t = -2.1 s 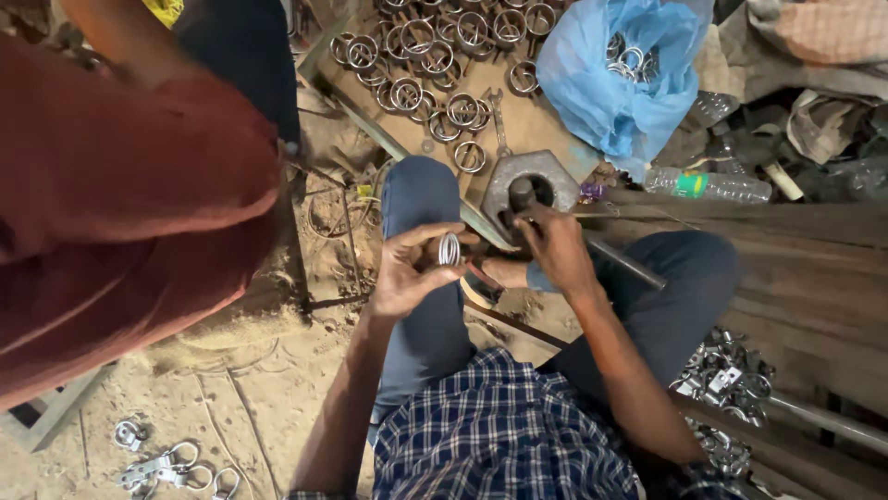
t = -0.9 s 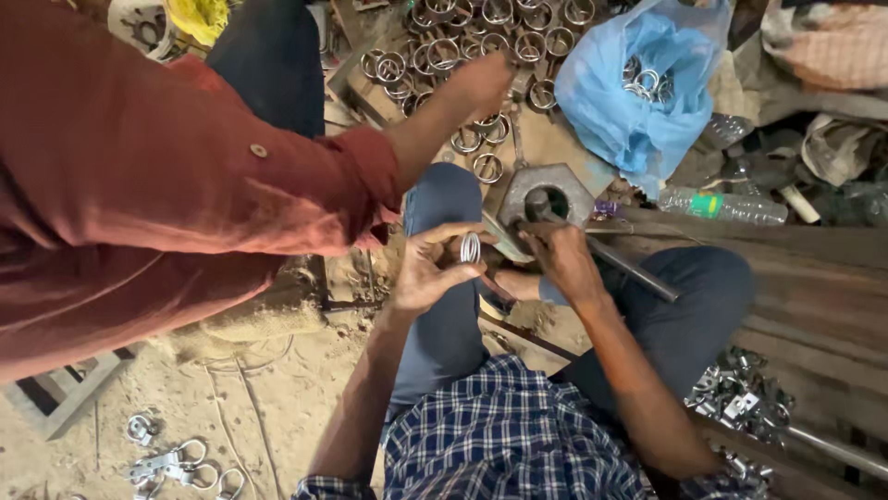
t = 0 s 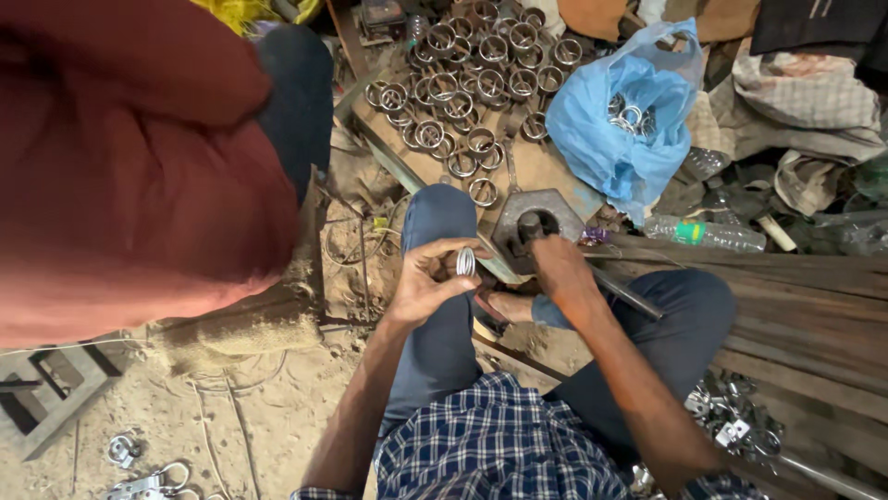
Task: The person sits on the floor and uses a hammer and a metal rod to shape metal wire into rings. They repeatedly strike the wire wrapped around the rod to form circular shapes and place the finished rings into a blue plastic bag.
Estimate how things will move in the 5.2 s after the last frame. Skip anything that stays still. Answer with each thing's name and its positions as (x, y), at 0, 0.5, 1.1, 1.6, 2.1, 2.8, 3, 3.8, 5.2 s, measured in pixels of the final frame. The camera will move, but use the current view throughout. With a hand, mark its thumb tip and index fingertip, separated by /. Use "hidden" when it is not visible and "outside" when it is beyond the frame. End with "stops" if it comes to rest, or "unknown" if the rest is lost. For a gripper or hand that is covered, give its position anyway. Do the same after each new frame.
stack of small shiny metal rings: (465, 261) (464, 261) (470, 261) (473, 257) (480, 259) (483, 258) (486, 260) (482, 261) (500, 264)
large steel ring with stem: hidden hidden hidden hidden (553, 165) hidden hidden (550, 162) (536, 258)
left hand: (472, 283)/(476, 243) (473, 279)/(475, 240) (477, 281)/(480, 239) (480, 280)/(484, 238) (486, 279)/(491, 239) (490, 280)/(496, 240) (492, 281)/(497, 240) (492, 281)/(496, 238) (521, 266)/(514, 266)
right hand: (546, 261)/(542, 261) (549, 274)/(549, 266) (571, 157)/(565, 145) (544, 129)/(539, 131) (582, 160)/(574, 174) (599, 158)/(596, 156) (589, 161)/(579, 158) (573, 165)/(573, 166) (563, 301)/(547, 301)

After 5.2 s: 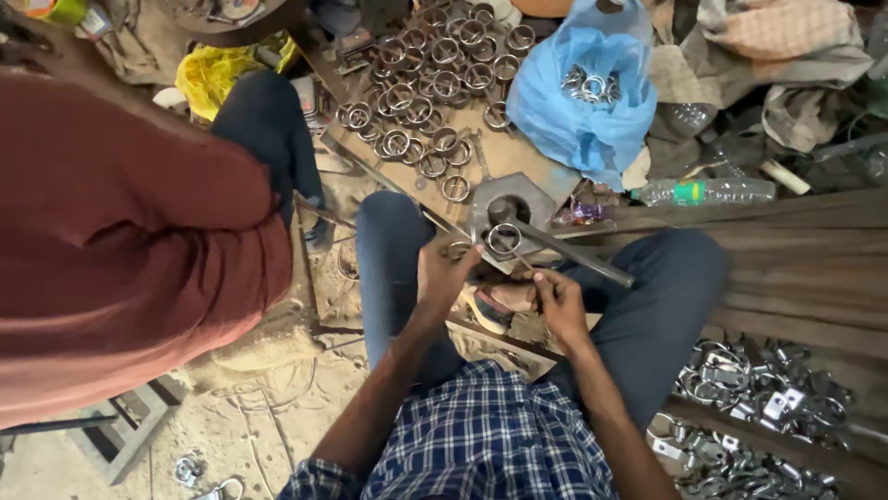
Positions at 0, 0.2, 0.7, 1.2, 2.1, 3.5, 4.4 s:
stack of small shiny metal rings: (461, 250) (474, 242) (491, 240) (497, 244) (478, 234) (482, 241) (482, 241)
left hand: (481, 248)/(476, 250) (487, 244)/(478, 245) (487, 251)/(486, 245) (499, 255)/(497, 249) (481, 234)/(476, 230) (487, 242)/(483, 235) (485, 245)/(479, 241)
right hand: (537, 276)/(524, 279) (538, 277)/(525, 279) (533, 280)/(525, 280) (531, 280)/(527, 280) (531, 282)/(529, 278) (523, 272)/(519, 272) (513, 267)/(516, 269)

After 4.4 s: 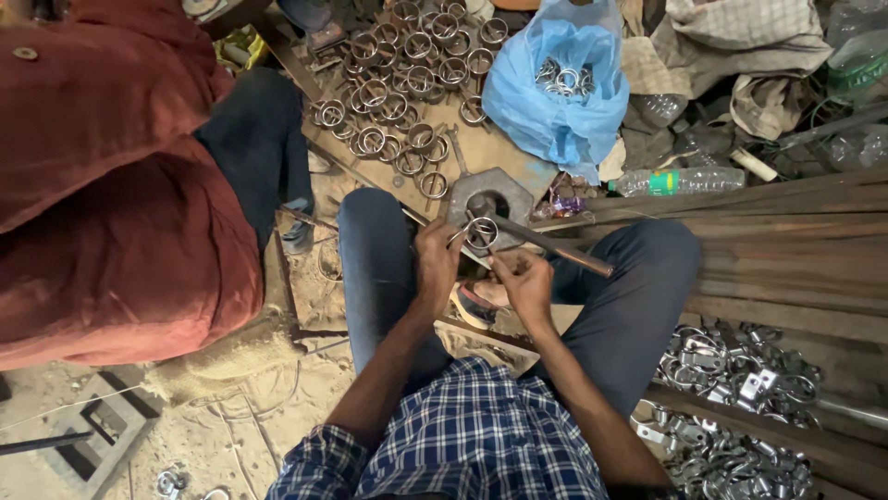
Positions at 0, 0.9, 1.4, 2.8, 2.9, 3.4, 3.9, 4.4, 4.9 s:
stack of small shiny metal rings: (461, 233) (381, 253) (377, 248) (408, 257) (409, 257) (392, 257) (409, 248) (489, 298) (513, 311)
large steel ring with stem: (481, 232) (469, 211) (457, 154) (416, 12) (417, 11) outside hidden hidden hidden
left hand: (463, 237)/(458, 234) (384, 254)/(377, 248) (381, 249)/(378, 240) (407, 274)/(401, 260) (405, 275)/(401, 260) (397, 260)/(389, 250) (400, 248)/(403, 238) (497, 303)/(489, 293) (515, 310)/(512, 301)
right hand: (493, 259)/(496, 261) (492, 236)/(492, 232) (483, 177)/(486, 175) (430, 28)/(438, 27) (432, 28)/(440, 27) (432, 26)/(438, 25) (435, 276)/(432, 254) (510, 296)/(507, 287) (534, 316)/(535, 307)

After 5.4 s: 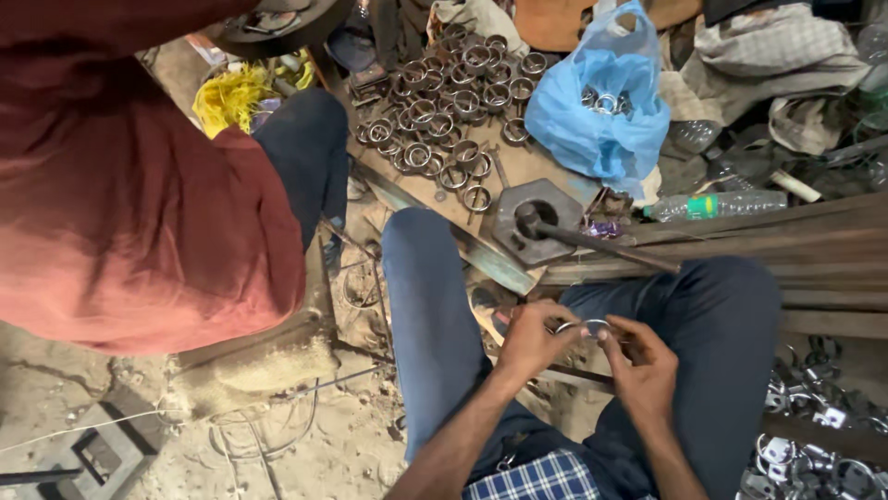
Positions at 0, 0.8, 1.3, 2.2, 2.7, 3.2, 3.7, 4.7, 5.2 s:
stack of small shiny metal rings: (580, 326) (549, 291) (598, 290) (600, 290) (584, 274) (585, 281) (587, 275) stops
left hand: (587, 332)/(580, 321) (551, 286)/(550, 273) (592, 285)/(594, 277) (602, 306)/(600, 272) (585, 268)/(589, 266) (588, 269)/(591, 281) (595, 274)/(595, 272) (599, 281)/(598, 276) (593, 277)/(587, 270)
right hand: (604, 337)/(608, 320) (593, 278)/(597, 272) (610, 289)/(612, 286) (604, 295)/(601, 282) (588, 291)/(590, 257) (584, 300)/(590, 268) (583, 294)/(592, 265) (605, 282)/(600, 263) (592, 290)/(592, 260)

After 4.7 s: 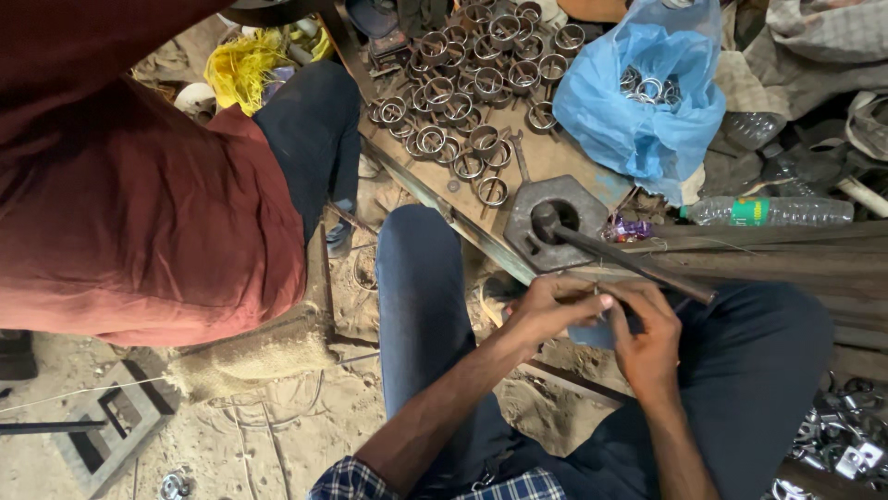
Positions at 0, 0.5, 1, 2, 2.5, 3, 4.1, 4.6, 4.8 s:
stack of small shiny metal rings: (597, 293) (591, 288) (592, 288) (577, 271) (552, 263) (564, 259) (574, 271) (584, 284) (582, 285)
left hand: (606, 301)/(607, 293) (600, 296)/(596, 285) (601, 298)/(595, 291) (590, 279)/(582, 261) (565, 274)/(556, 248) (581, 268)/(571, 241) (564, 277)/(570, 269) (573, 280)/(582, 271) (573, 283)/(581, 271)
right hand: (612, 303)/(608, 283) (597, 311)/(599, 280) (585, 319)/(594, 275) (698, 168)/(699, 142) (655, 84)/(671, 58) (662, 87)/(674, 70) (575, 291)/(580, 279) (577, 301)/(574, 288) (611, 271)/(573, 270)

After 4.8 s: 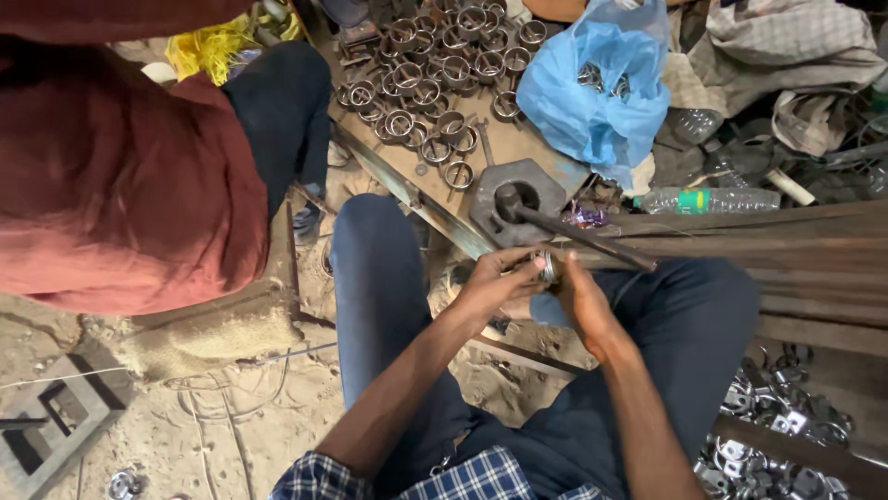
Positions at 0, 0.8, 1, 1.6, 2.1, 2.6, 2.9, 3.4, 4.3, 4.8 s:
stack of small shiny metal rings: (547, 267) (552, 256) (550, 259) (545, 266) (551, 272) (547, 276) (529, 262) (531, 268) stops
left hand: (539, 264)/(546, 254) (501, 233)/(521, 237) (511, 235)/(523, 235) (550, 285)/(551, 255) (553, 292)/(557, 250) (562, 293)/(564, 255) (549, 278)/(542, 241) (548, 286)/(540, 248) (500, 222)/(523, 235) (491, 221)/(501, 205)
right hand: (573, 253)/(538, 253) (607, 244)/(536, 241) (602, 243)/(535, 237) (596, 247)/(526, 251) (593, 248)/(529, 264) (590, 248)/(522, 263) (591, 247)/(533, 257) (612, 239)/(554, 253) (610, 242)/(550, 249) (598, 241)/(547, 256)

